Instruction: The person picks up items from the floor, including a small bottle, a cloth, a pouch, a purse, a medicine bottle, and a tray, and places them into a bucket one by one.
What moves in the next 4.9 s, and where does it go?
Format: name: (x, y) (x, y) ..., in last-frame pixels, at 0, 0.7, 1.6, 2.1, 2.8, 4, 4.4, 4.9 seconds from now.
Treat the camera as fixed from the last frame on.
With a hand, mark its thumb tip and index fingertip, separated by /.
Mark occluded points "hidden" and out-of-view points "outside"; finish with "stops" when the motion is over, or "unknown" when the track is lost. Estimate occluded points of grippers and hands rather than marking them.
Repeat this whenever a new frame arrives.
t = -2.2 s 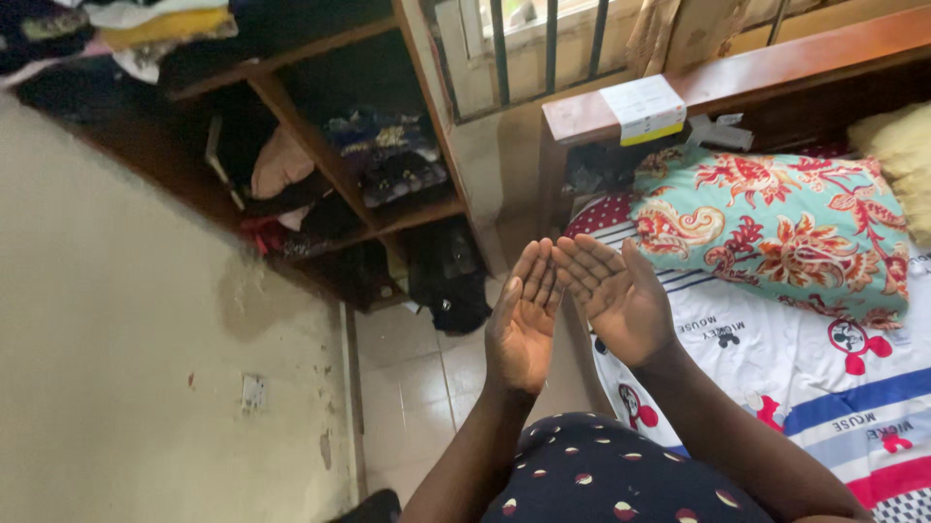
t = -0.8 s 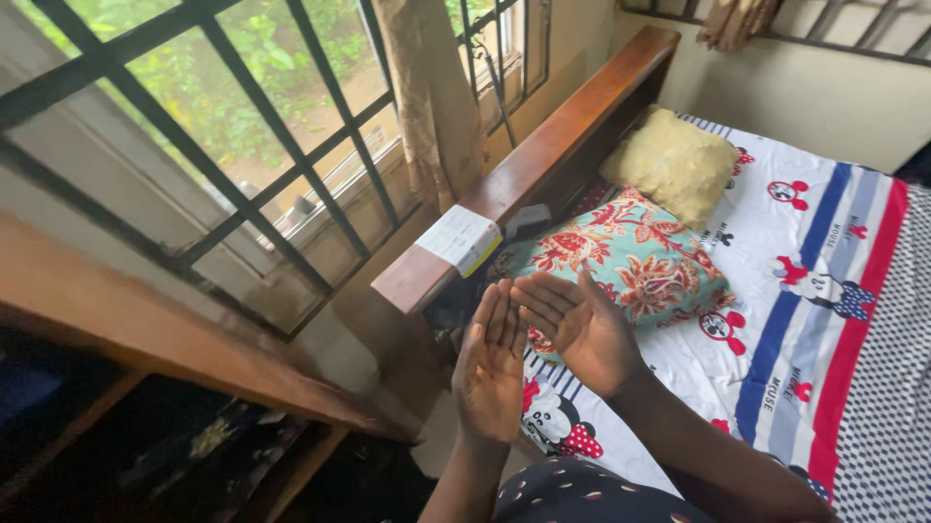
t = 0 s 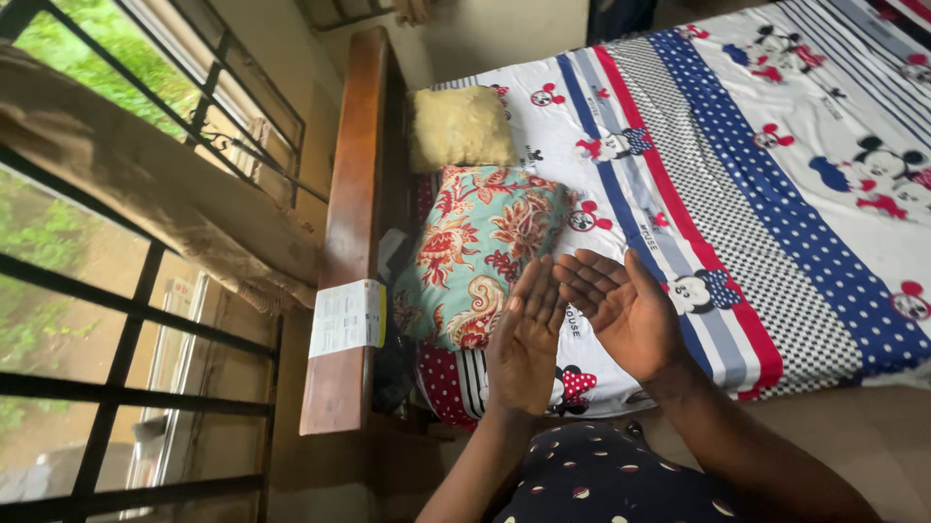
left hand: (513, 300)/(537, 261) (645, 387)/(689, 351) outside outside outside outside outside outside
right hand: (635, 253)/(581, 259) (818, 394)/(743, 363) outside outside outside outside outside outside

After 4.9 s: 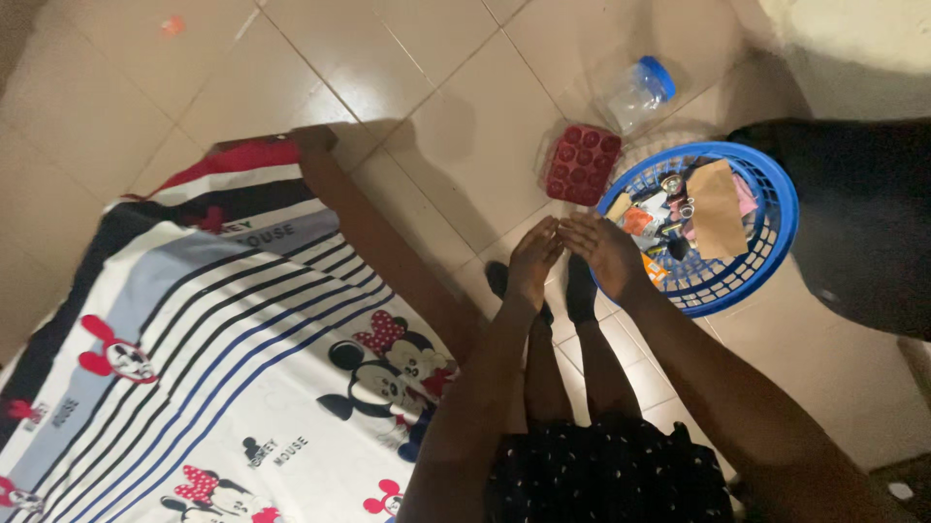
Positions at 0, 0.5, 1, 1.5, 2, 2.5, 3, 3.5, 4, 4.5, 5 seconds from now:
red plastic egg tray: (582, 164) (586, 162) (575, 178) (528, 193) (503, 288) outside outside hidden hidden hidden hidden
left hand: (545, 234)/(550, 218) (555, 193)/(552, 185) (535, 194)/(542, 193) (476, 233)/(483, 218) (408, 392)/(414, 332) outside outside unknown
right hand: (599, 217)/(573, 217) (613, 171)/(609, 161) (598, 162)/(599, 148) (576, 203)/(572, 184) (632, 321)/(615, 233) outside/(272, 464) unknown

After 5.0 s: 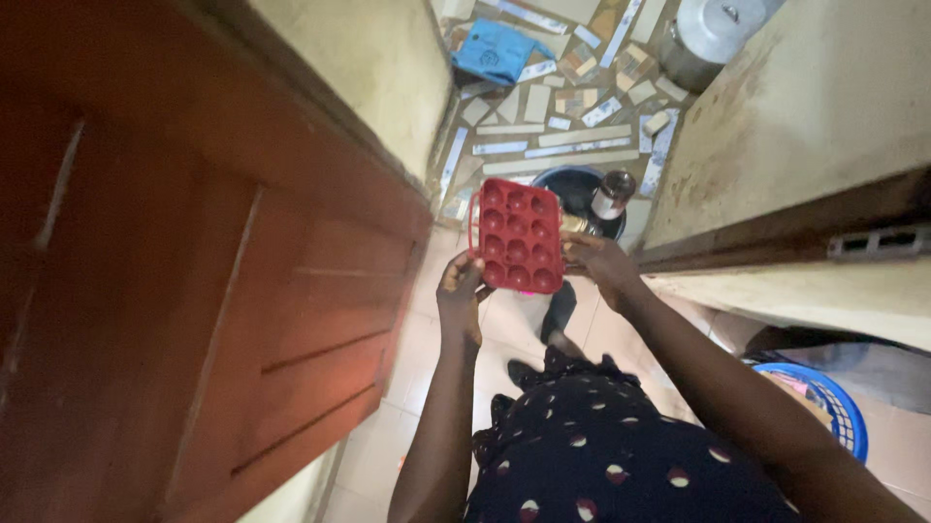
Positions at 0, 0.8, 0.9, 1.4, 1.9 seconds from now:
red plastic egg tray: (519, 237) (564, 180) (570, 184) (566, 194) (552, 207)
left hand: (479, 265)/(477, 251) (559, 212)/(559, 196) (561, 219)/(567, 202) (553, 213)/(566, 205) (540, 238)/(551, 222)
right hand: (569, 248)/(558, 238) (582, 191)/(571, 189) (577, 203)/(573, 200) (570, 215)/(571, 210) (571, 215)/(578, 208)

